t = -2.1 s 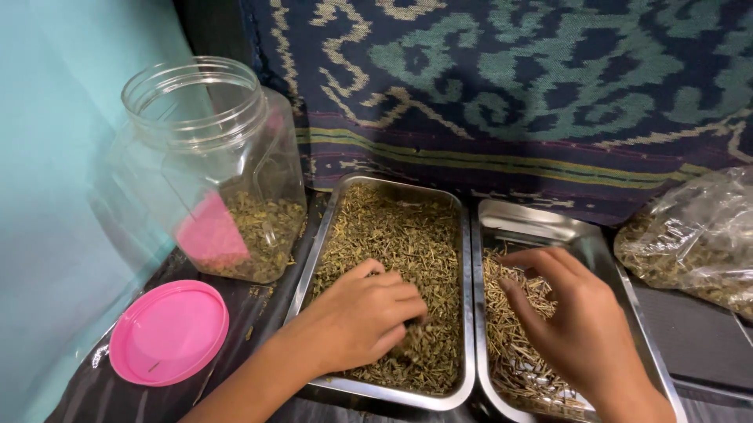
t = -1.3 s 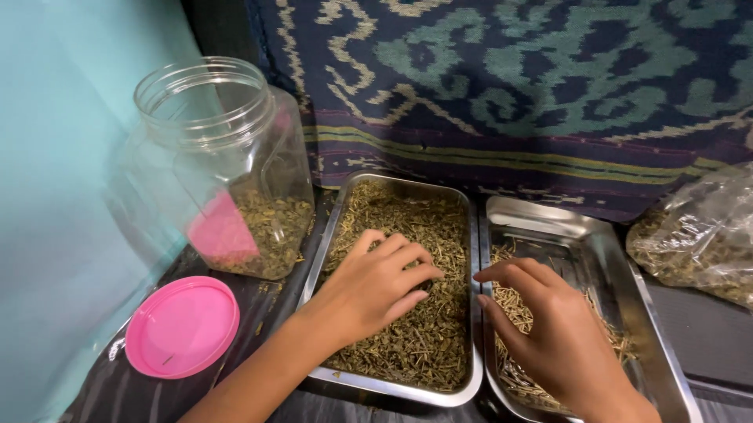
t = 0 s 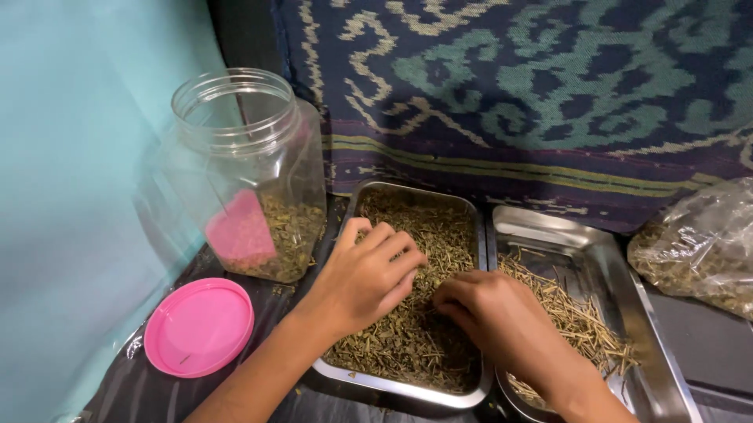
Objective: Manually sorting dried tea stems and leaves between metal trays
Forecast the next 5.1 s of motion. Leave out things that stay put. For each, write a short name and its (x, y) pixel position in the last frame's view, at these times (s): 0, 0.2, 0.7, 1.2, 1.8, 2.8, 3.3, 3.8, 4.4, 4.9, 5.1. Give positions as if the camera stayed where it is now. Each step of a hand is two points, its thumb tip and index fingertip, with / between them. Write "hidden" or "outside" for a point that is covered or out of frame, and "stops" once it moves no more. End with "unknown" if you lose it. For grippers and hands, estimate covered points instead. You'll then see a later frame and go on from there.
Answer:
thin dried tea stem: hidden (437, 305) (447, 295) (459, 292) hidden hidden hidden hidden hidden hidden hidden
left hand: (411, 269)/(421, 262) (425, 287)/(431, 276) (436, 290)/(433, 286) (439, 292)/(434, 285) (430, 282)/(425, 277) (448, 316)/(433, 297) (437, 309)/(427, 298) (435, 286)/(434, 276) (407, 245)/(408, 237) (396, 238)/(403, 232) (398, 238)/(402, 231)
right hand: (443, 311)/(442, 309) (450, 308)/(446, 304) (457, 315)/(452, 305) (470, 299)/(464, 295) (473, 326)/(459, 308) (446, 319)/(448, 319) (444, 323)/(442, 318) (482, 293)/(473, 281) (442, 376)/(407, 266) (412, 300)/(399, 271) (404, 275)/(395, 241)

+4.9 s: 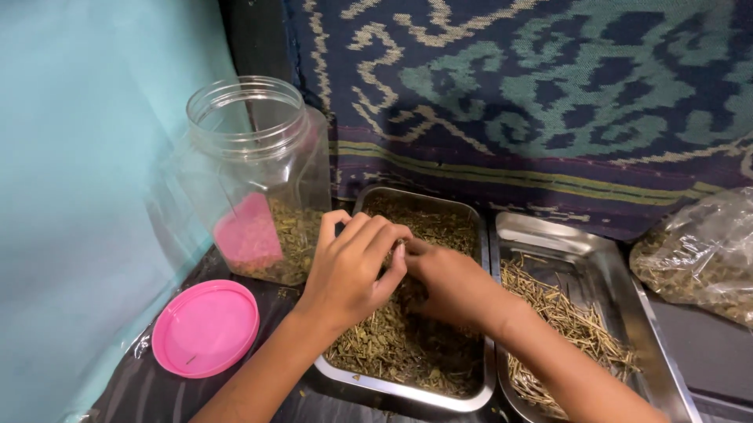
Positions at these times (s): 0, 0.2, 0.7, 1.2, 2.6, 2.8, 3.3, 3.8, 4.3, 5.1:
left hand: (401, 243)/(408, 238) (402, 243)/(407, 236) (411, 278)/(409, 270) (415, 279)/(417, 271) (418, 279)/(408, 274) (419, 296)/(405, 287) (427, 281)/(425, 277) (436, 296)/(434, 280) (423, 282)/(427, 264) (430, 288)/(426, 282)
right hand: (415, 304)/(402, 276) (407, 279)/(399, 246) (449, 290)/(448, 287) (446, 303)/(450, 296) (550, 275)/(531, 274) (520, 281)/(506, 279) (475, 286)/(466, 282) (453, 291)/(448, 291) (466, 283)/(464, 291) (460, 292)/(457, 272)

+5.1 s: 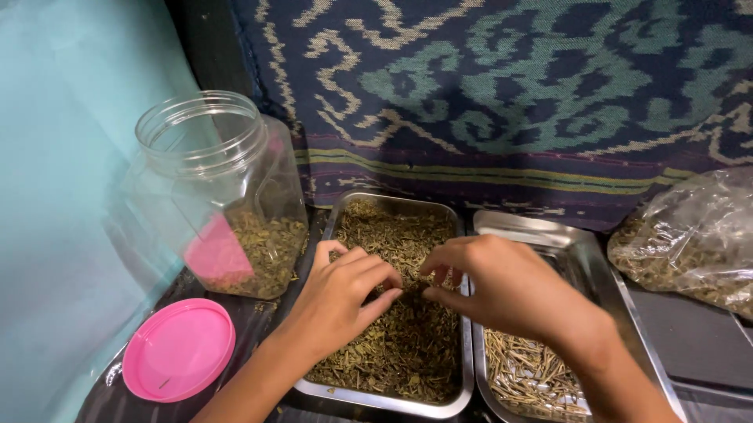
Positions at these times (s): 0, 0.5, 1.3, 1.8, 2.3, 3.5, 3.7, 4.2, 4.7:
left hand: (401, 294)/(396, 288) (394, 286)/(388, 284) (351, 248)/(362, 240) (358, 249)/(366, 241) (362, 251)/(370, 245) (397, 286)/(393, 275) (400, 285)/(395, 276) (392, 277)/(386, 275) (388, 275)/(387, 270)
right hand: (429, 297)/(427, 276) (468, 290)/(463, 290) (376, 375)/(312, 364) (387, 321)/(370, 313) (420, 296)/(415, 295) (411, 287)/(405, 281) (410, 286)/(404, 279) (424, 298)/(411, 293) (424, 298)/(422, 291)

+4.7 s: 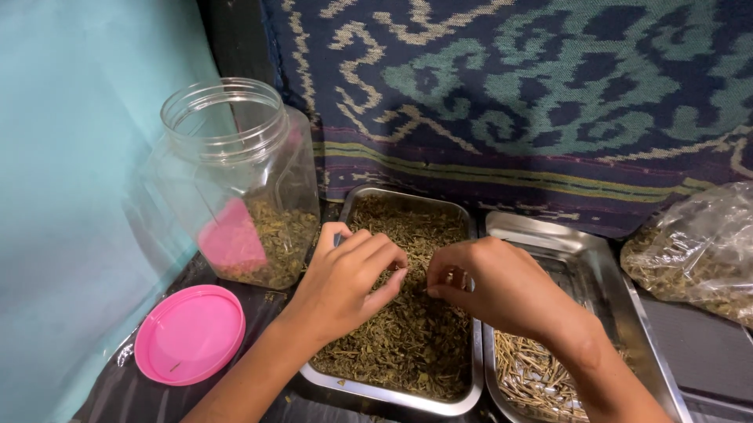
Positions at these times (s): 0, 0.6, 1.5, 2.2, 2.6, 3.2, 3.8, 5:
left hand: (405, 270)/(404, 265) (405, 271)/(404, 267) (430, 294)/(422, 291) (395, 311)/(383, 311) (407, 300)/(399, 296) (407, 287)/(401, 284) (391, 263)/(394, 257) (399, 283)/(398, 283)
right hand: (439, 295)/(437, 288) (457, 284)/(452, 284) (444, 302)/(440, 299) (504, 293)/(508, 298) (421, 298)/(418, 290) (483, 281)/(481, 283) (430, 342)/(402, 262) (441, 288)/(431, 285)

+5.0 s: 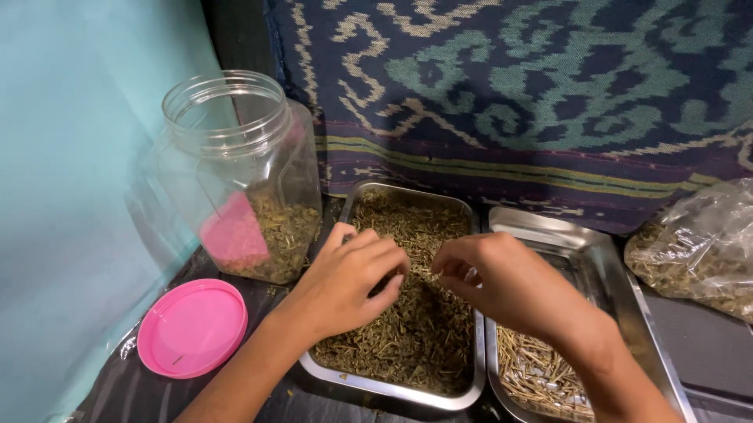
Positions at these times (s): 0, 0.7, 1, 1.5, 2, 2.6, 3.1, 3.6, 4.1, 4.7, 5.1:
small dried tea leaf: hidden hidden hidden hidden hidden (442, 297) (430, 275) (350, 197) hidden hidden hidden
left hand: (402, 277)/(400, 278) (409, 275)/(407, 273) (432, 307)/(428, 278) (430, 285)/(419, 283) (422, 276)/(419, 270) (421, 280)/(423, 272) (424, 276)/(425, 270) (344, 199)/(346, 206) (232, 93)/(228, 106) (394, 334)/(378, 329) (402, 308)/(400, 305)
right hand: (443, 283)/(433, 279) (468, 315)/(463, 324) (438, 290)/(439, 291) (434, 285)/(431, 287) (479, 322)/(459, 321) (455, 298)/(458, 296) (444, 277)/(443, 282) (447, 292)/(447, 282) (444, 291)/(439, 284) (439, 301)/(432, 293) (441, 298)/(431, 294)

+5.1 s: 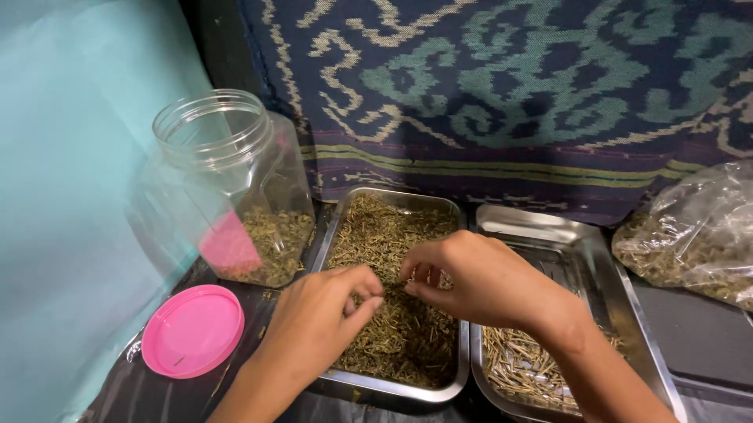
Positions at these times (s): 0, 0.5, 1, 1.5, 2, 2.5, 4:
left hand: (378, 303)/(376, 300) (408, 265)/(410, 263) (363, 290)/(369, 286) (368, 306)/(373, 289) (369, 303)/(369, 299) (383, 295)/(379, 291) (393, 306)/(384, 303)
right hand: (412, 292)/(404, 288) (445, 261)/(452, 268) (494, 260)/(491, 259) (465, 278)/(460, 265) (454, 278)/(451, 265) (425, 287)/(415, 277) (474, 269)/(468, 270)

